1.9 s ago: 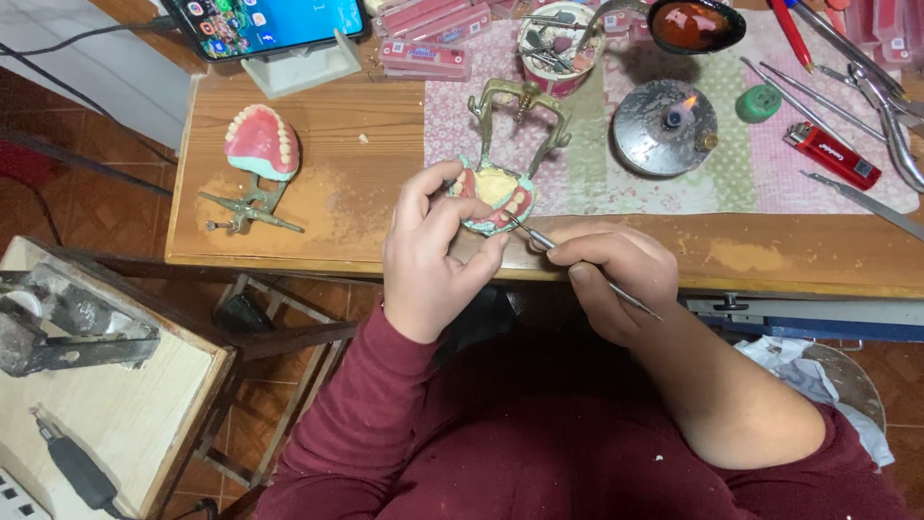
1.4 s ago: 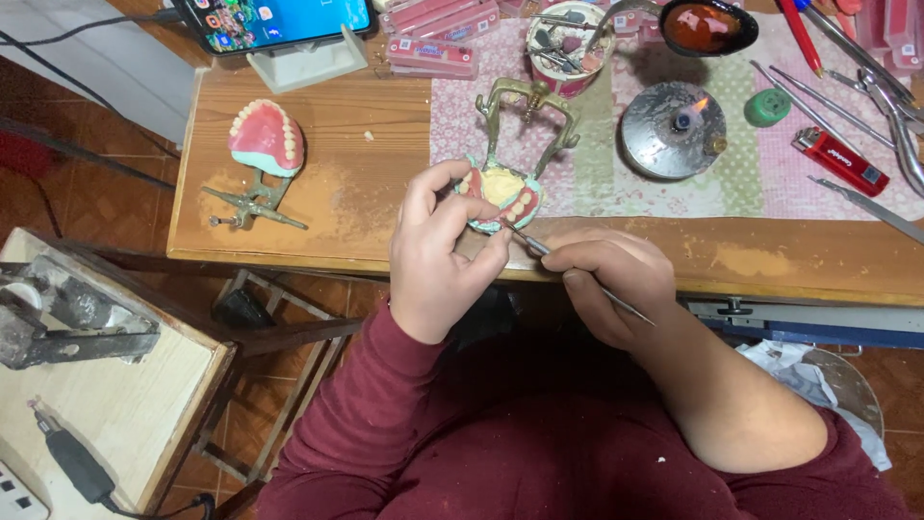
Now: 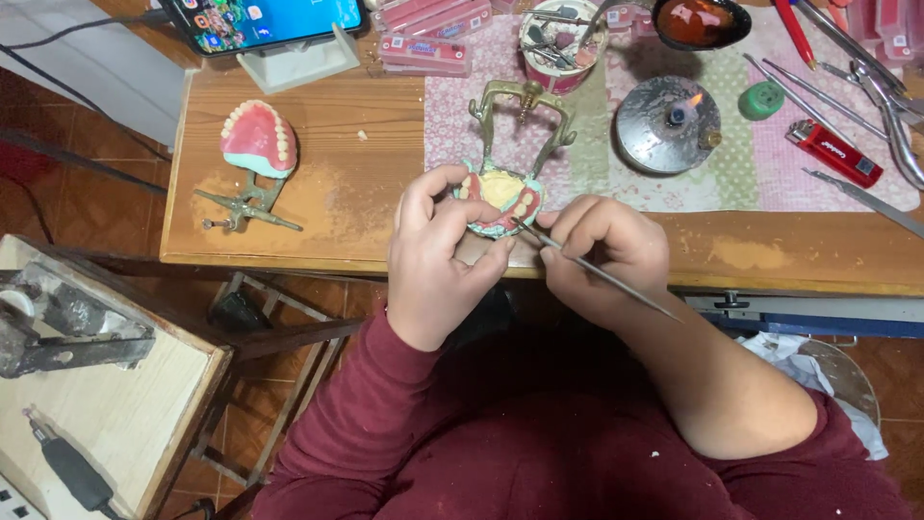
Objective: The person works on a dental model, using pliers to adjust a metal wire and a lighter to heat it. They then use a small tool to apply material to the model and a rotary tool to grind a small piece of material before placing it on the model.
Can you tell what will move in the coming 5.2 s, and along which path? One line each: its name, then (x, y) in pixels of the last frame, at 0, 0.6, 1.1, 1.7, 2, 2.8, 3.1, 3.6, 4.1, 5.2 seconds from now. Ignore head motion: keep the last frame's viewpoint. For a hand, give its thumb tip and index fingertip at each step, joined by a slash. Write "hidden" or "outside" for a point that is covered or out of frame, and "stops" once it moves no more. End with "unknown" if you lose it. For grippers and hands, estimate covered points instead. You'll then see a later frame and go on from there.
metal wax spatula: (595, 269) (583, 284) (584, 285) (561, 294) (568, 289) (567, 292) (576, 294) (599, 291) stops
right hand: (544, 245)/(575, 253) (530, 254)/(566, 262) (530, 258)/(563, 266) (521, 262)/(542, 277) (525, 258)/(553, 269) (525, 262)/(550, 273) (531, 265)/(561, 276) (546, 254)/(580, 265) stops

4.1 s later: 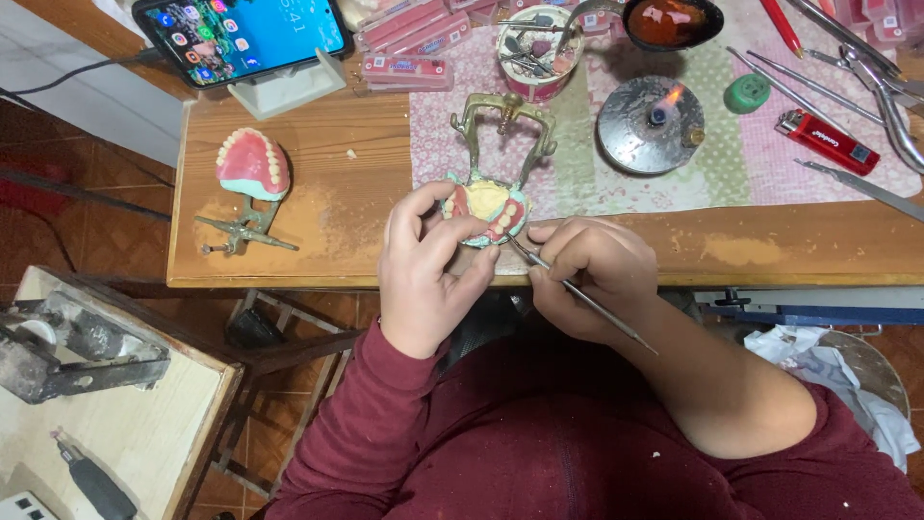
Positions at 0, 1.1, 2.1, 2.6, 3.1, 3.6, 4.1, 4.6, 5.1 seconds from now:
brass articulator with lower denture model: (494, 176) (494, 175) (498, 171) (490, 173) (477, 152) (480, 154) (479, 154) (497, 164) (501, 159)
metal wax spatula: (582, 295) (586, 291) (761, 150) (800, 48) (650, 206) (557, 277) (564, 278) (825, 83) (850, 120)
left hand: (491, 251)/(479, 225) (491, 251)/(483, 225) (510, 251)/(453, 165) (509, 243)/(437, 158) (509, 231)/(418, 147) (510, 227)/(419, 147) (513, 227)/(418, 148) (515, 233)/(444, 154) (513, 231)/(450, 149)
right hand: (529, 264)/(561, 271) (533, 259)/(560, 266) (752, 141)/(744, 124) (808, 21)/(769, 31) (674, 192)/(635, 186) (564, 273)/(553, 251) (568, 273)/(554, 254) (824, 69)/(787, 67) (821, 182)/(840, 76)

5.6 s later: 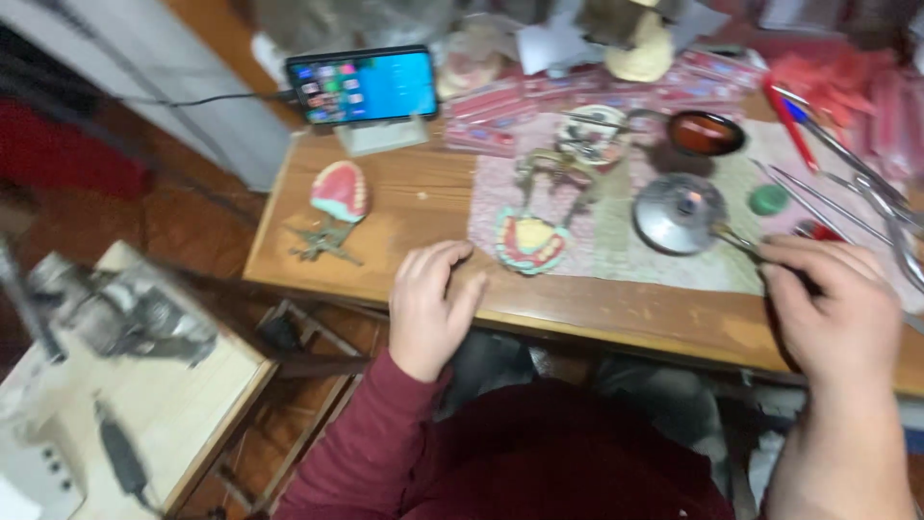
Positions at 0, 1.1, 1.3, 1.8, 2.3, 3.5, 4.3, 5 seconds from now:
small artificial tooth: (422, 195) (547, 288) (556, 298) (558, 316) stops
left hand: (477, 271)/(461, 247) (554, 299)/(552, 283) (564, 308)/(566, 289) (560, 325)/(565, 313) (563, 331)/(557, 321) stops
right hand: (776, 267)/(773, 258) (572, 299)/(550, 290) (574, 304)/(557, 298) (573, 322)/(567, 315) (576, 332)/(565, 335) (582, 334)/(579, 325) (572, 335)/(568, 331) (577, 326)/(566, 328)

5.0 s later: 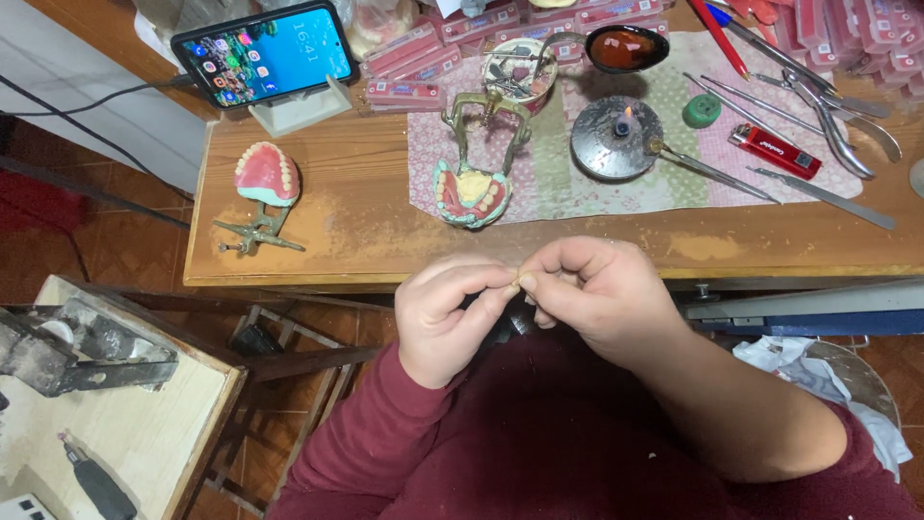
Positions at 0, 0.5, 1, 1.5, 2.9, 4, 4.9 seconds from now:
small artificial tooth: (517, 282) (518, 281) (519, 274) (520, 274) (528, 281) (437, 277) (407, 281)
left hand: (513, 286)/(504, 275) (507, 288)/(509, 272) (505, 290)/(511, 274) (507, 288)/(513, 274) (512, 288)/(513, 276) (442, 282)/(445, 272) (407, 290)/(410, 278)
right hand: (529, 280)/(520, 284) (527, 283)/(519, 286) (528, 284)/(521, 286) (530, 283)/(521, 284) (533, 289)/(528, 290) (691, 122)/(669, 147) (676, 25)/(672, 21)

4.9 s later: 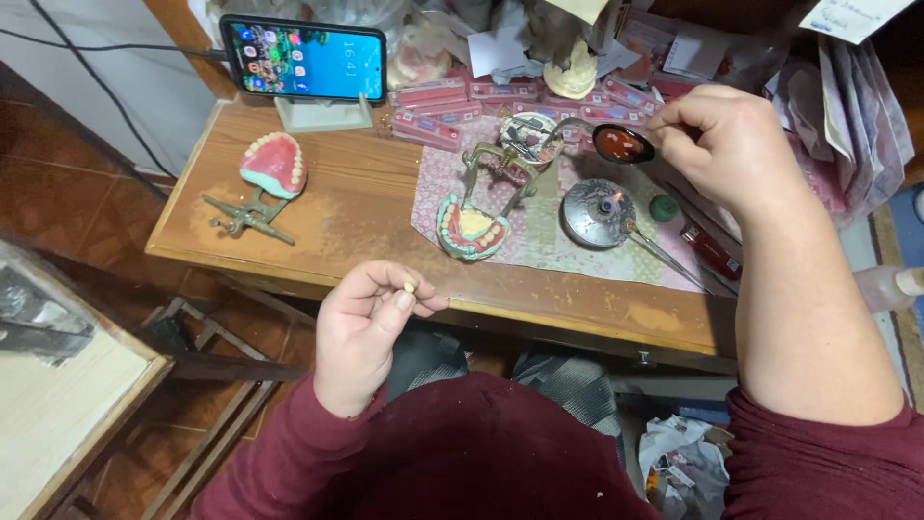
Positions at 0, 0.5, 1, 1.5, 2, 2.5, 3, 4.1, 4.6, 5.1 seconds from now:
small artificial tooth: (409, 287) (376, 376) hidden hidden hidden hidden hidden (33, 451) (74, 471) (66, 480)
dark rotary handpiece: outside outside outside outside outside outside (139, 360) (137, 409) (147, 433) (156, 435)
left hand: (407, 295)/(412, 285) (368, 381)/(366, 373) outside outside outside outside outside (36, 463)/(27, 458) (83, 472)/(60, 464) (77, 478)/(51, 478)
right hand: (665, 133)/(663, 129) (483, 325)/(475, 325) (358, 457)/(344, 457) (295, 496)/(252, 459) (203, 468)/(204, 446) (91, 474)/(93, 469) (104, 364)/(127, 381) (129, 438)/(83, 397) (129, 467)/(156, 439) (124, 474)/(165, 439)

